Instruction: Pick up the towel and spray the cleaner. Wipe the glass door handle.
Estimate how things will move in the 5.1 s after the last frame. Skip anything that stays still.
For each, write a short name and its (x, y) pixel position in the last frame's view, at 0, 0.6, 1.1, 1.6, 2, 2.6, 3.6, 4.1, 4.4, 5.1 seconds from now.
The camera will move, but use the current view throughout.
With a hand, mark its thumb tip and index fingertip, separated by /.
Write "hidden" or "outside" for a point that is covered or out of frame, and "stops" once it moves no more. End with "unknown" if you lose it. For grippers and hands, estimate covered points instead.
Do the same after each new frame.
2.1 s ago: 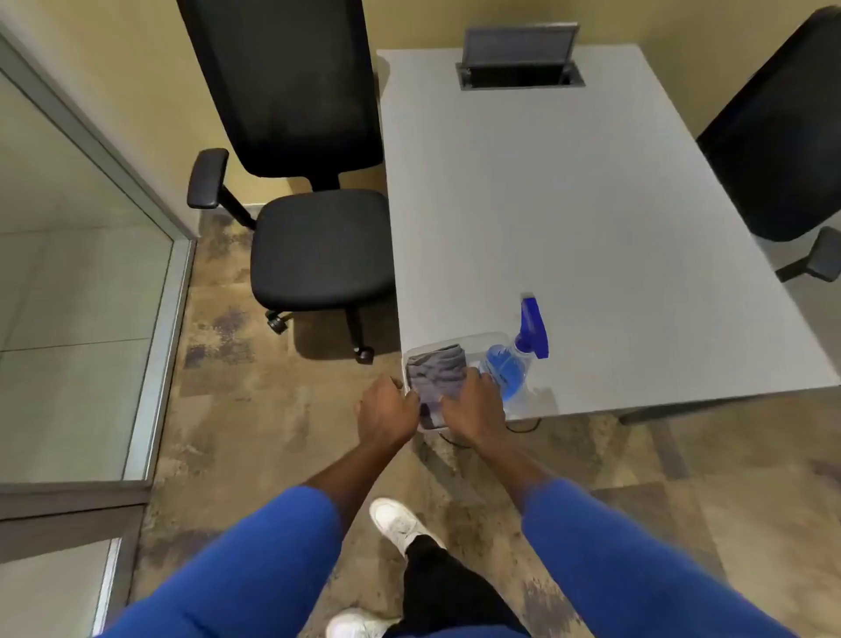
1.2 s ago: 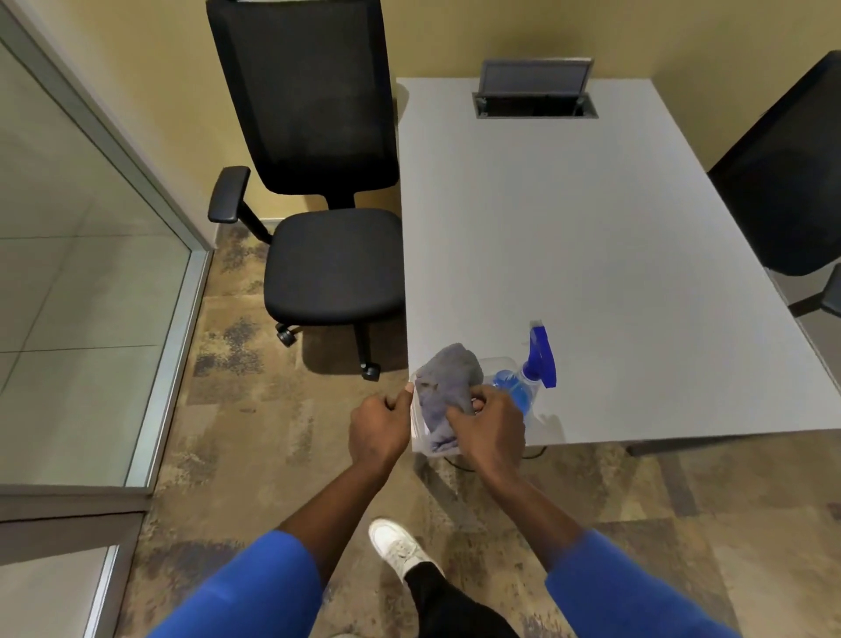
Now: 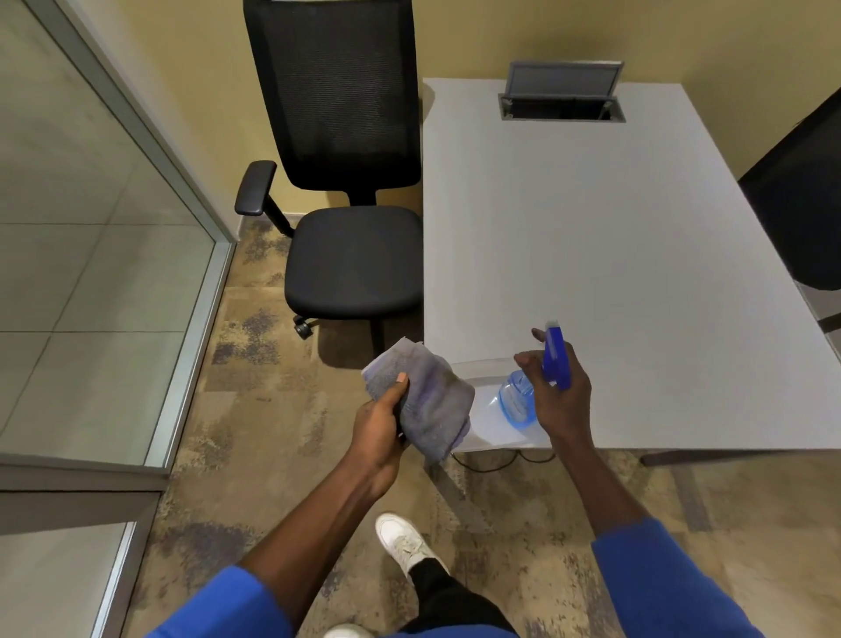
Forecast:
gray-purple folded towel: (424, 396) (379, 358) (366, 360) (377, 364) (396, 383) (403, 416) (316, 491) outside outside outside
blue cleaner spray bottle: (534, 385) (514, 411) (489, 446) (506, 445) (537, 383) (525, 385) (498, 417) hidden hidden hidden
left hand: (402, 375)/(414, 377) (348, 347)/(368, 340) (334, 350)/(355, 342) (346, 352)/(365, 346) (366, 367)/(392, 366) (374, 394)/(394, 395) (281, 471)/(312, 463) outside outside outside
right hand: (524, 358)/(536, 340) (460, 391)/(464, 359) (420, 440)/(431, 406) (447, 432)/(449, 396) (534, 360)/(531, 337) (521, 354)/(531, 340) (335, 498)/(346, 482) outside outside outside

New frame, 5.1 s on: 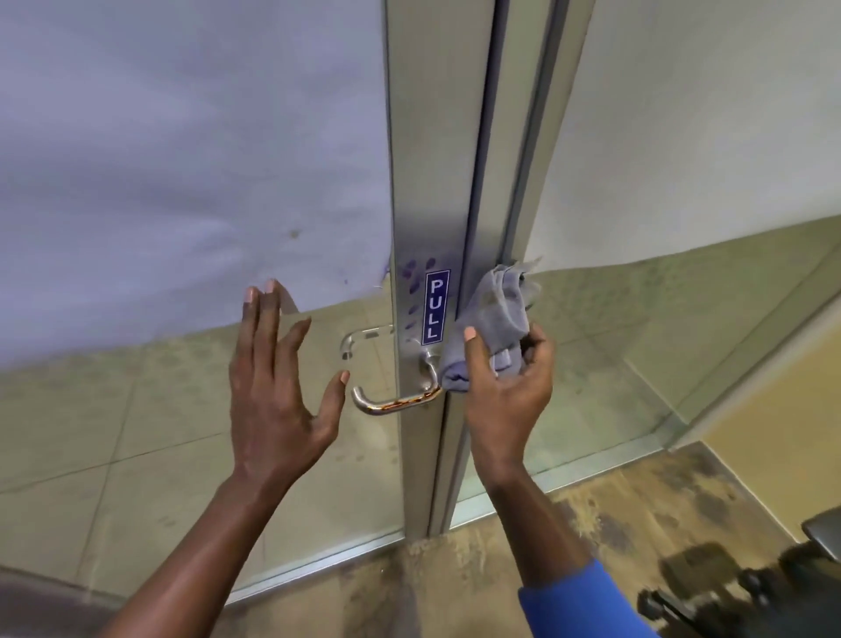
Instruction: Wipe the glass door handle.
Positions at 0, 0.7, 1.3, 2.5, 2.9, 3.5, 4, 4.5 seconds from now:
gray-purple folded towel: (493, 324) (449, 301) (446, 284) (434, 284) (465, 274) (449, 290) (444, 292) (435, 330)
left hand: (333, 364)/(297, 322) (325, 358)/(291, 300) stops
right hand: (474, 330)/(511, 320) (428, 333)/(438, 316) (425, 315)/(432, 302) (404, 318)/(414, 301) (454, 307)/(466, 289) (430, 317)/(450, 296) (429, 321)/(441, 305) (426, 356)/(427, 341)

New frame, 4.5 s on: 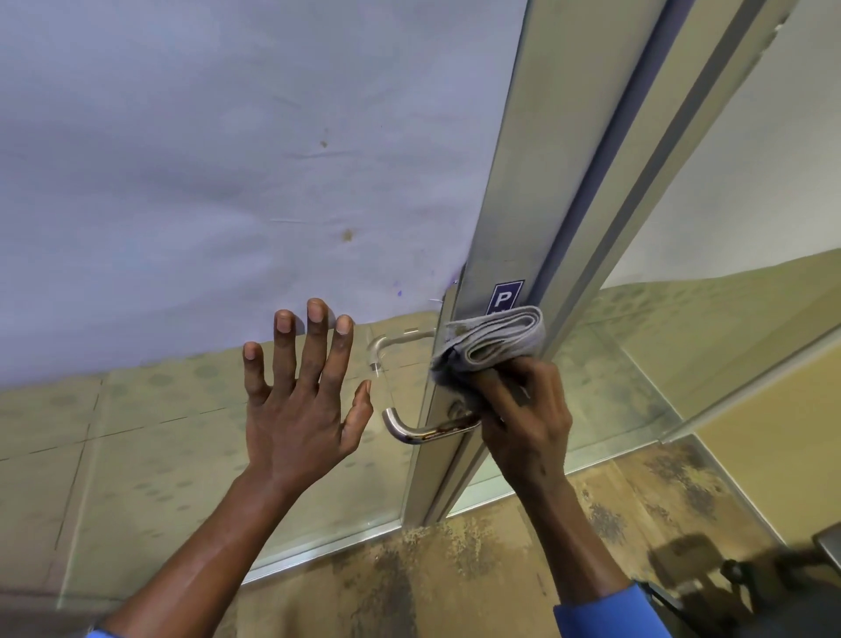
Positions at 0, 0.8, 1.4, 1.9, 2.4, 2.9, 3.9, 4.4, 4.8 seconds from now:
gray-purple folded towel: (489, 346) (529, 303) (522, 326) (494, 355) (483, 389) (418, 419) (448, 452) (474, 402) (425, 435)
right hand: (477, 376)/(480, 359) (503, 338)/(526, 321) (503, 357)/(519, 340) (483, 381)/(477, 357) (474, 434)/(493, 361) (399, 484)/(409, 413) (440, 490)/(446, 443) (483, 482)/(489, 389) (408, 495)/(403, 427)

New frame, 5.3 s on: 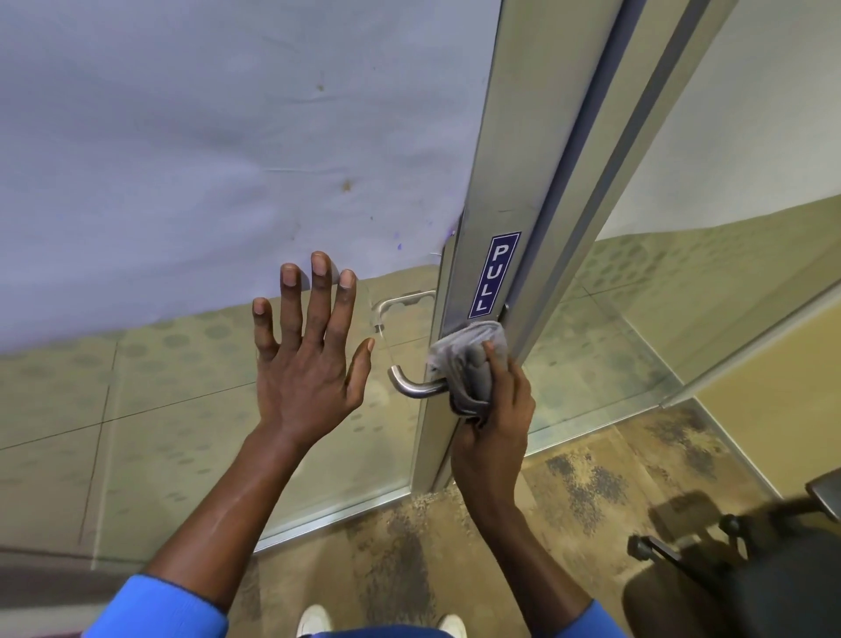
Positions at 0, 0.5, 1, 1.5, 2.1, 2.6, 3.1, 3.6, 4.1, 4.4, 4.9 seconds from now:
gray-purple folded towel: (468, 364) (420, 408) (462, 405) (503, 391) (454, 380) (468, 374) (446, 414) (474, 410) (456, 385) (439, 409) (504, 293)
right hand: (471, 413)/(494, 349) (404, 441)/(407, 398) (458, 435)/(465, 396) (488, 414)/(516, 391) (434, 434)/(449, 384) (464, 422)/(488, 370) (430, 423)/(456, 392) (463, 422)/(480, 399) (442, 409)/(449, 391) (446, 448)/(448, 396) (511, 355)/(524, 301)

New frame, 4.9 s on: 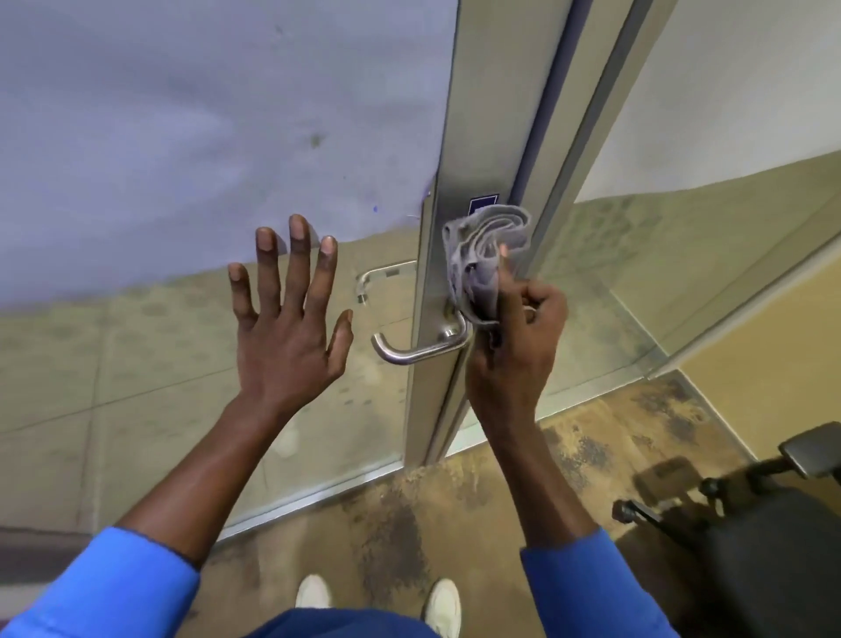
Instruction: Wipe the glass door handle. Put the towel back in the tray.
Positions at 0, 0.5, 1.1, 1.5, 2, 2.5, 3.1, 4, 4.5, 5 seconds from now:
gray-purple folded towel: (482, 258) (440, 312) (478, 286) (472, 240) (460, 307) (476, 324) (512, 415) (565, 637) outside outside
left hand: (338, 303)/(310, 234) (336, 303)/(312, 235) (334, 306)/(309, 235) (334, 304)/(306, 236) (332, 307)/(309, 236) (330, 316)/(306, 234) (399, 397)/(351, 358) outside/(547, 622) outside outside
right hand: (490, 319)/(502, 264) (478, 342)/(445, 299) (481, 299)/(463, 272) (530, 239)/(501, 191) (490, 341)/(491, 293) (472, 349)/(456, 333) (513, 448)/(513, 425) outside outside outside

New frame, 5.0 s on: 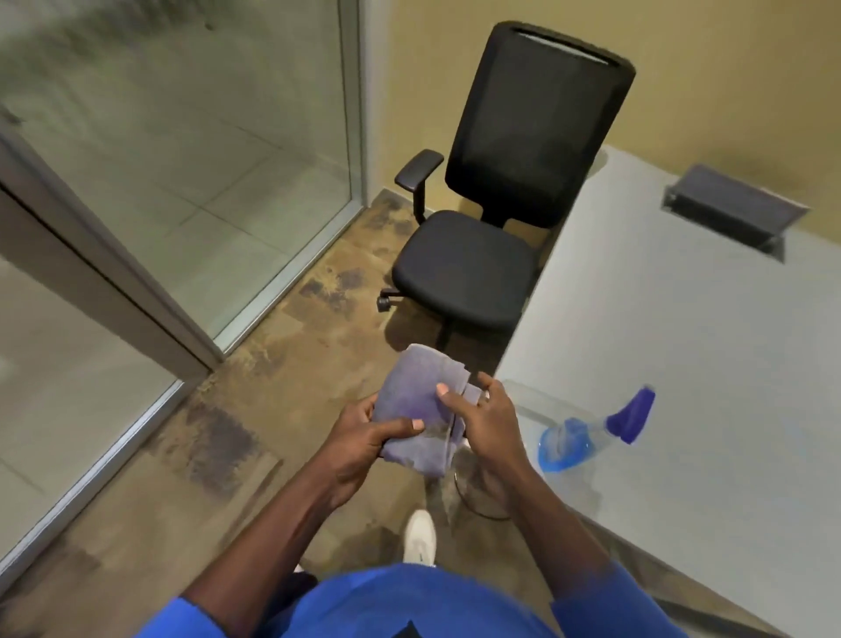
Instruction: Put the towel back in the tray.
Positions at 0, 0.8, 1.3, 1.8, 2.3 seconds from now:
gray-purple folded towel: (423, 408) (514, 406) (507, 418) (500, 422) (500, 426)
left hand: (422, 425)/(419, 404) (514, 444)/(495, 420) (520, 487)/(505, 461) (534, 494)/(515, 458) (527, 491)/(511, 463)
right hand: (440, 381)/(460, 373) (526, 418)/(544, 396) (520, 430)/(536, 409) (497, 416)/(510, 400) (498, 428)/(508, 407)

